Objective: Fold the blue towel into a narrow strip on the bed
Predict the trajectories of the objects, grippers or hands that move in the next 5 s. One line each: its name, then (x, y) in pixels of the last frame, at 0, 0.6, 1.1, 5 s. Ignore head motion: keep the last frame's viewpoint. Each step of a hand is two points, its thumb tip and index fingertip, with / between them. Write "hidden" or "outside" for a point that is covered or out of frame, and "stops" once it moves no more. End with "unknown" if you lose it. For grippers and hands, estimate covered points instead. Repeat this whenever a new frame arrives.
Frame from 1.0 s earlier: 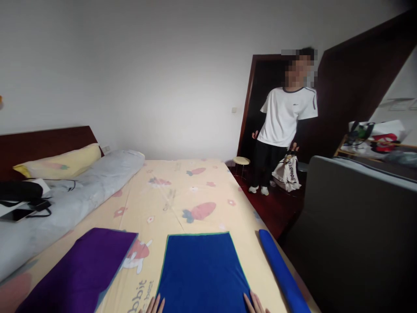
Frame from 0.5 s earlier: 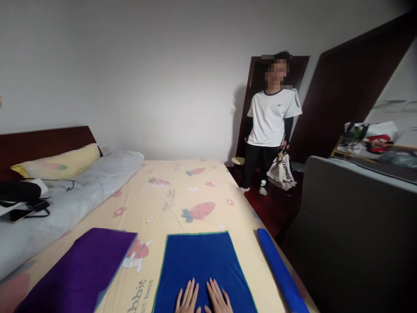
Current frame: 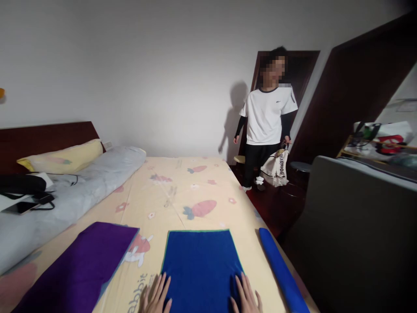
left hand: (166, 299)/(170, 280) (172, 290)/(172, 273) (191, 269)/(194, 254) outside
right hand: (232, 296)/(235, 277) (232, 288)/(232, 270) (201, 271)/(200, 254) unknown

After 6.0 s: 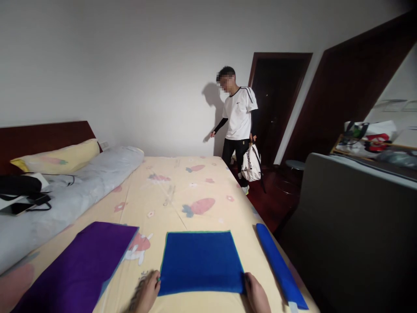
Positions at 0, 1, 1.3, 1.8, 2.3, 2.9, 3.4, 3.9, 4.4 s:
left hand: (155, 280)/(159, 277) (177, 300)/(183, 279) (156, 301)/(169, 282) (148, 304)/(162, 294) unknown
right hand: (247, 277)/(243, 277) (226, 300)/(221, 278) (246, 303)/(238, 284) (250, 301)/(243, 293) (247, 280)/(244, 280) (212, 297)/(210, 276) (239, 293)/(234, 273) (245, 297)/(235, 278) (247, 288)/(238, 279)

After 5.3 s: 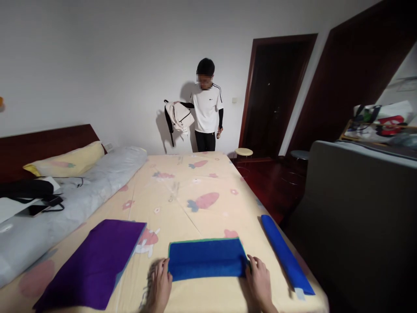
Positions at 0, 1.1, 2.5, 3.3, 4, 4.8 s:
left hand: (168, 274)/(172, 260) (166, 282)/(176, 269) (173, 276)/(180, 259) (166, 264)/(170, 256) (181, 267)/(184, 251) (170, 270)/(179, 252)
right hand: (246, 267)/(244, 257) (249, 275)/(239, 262) (239, 270)/(233, 255) (240, 256)/(237, 248) (233, 265)/(227, 249) (238, 266)/(229, 248)

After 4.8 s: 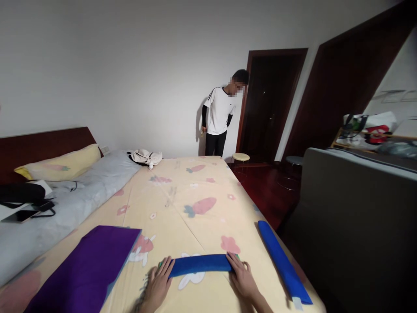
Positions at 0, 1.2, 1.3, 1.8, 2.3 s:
blue towel with green edging: (199, 263) (199, 272) (200, 272) (203, 248) (215, 260)
left hand: (165, 278)/(174, 260) (155, 284)/(169, 268) (155, 285)/(169, 268) (173, 278)/(179, 267) (208, 303)/(209, 286)
right hand: (235, 273)/(226, 255) (238, 277)/(229, 264) (238, 277)/(230, 264) (228, 233)/(225, 230) (223, 244)/(222, 242)

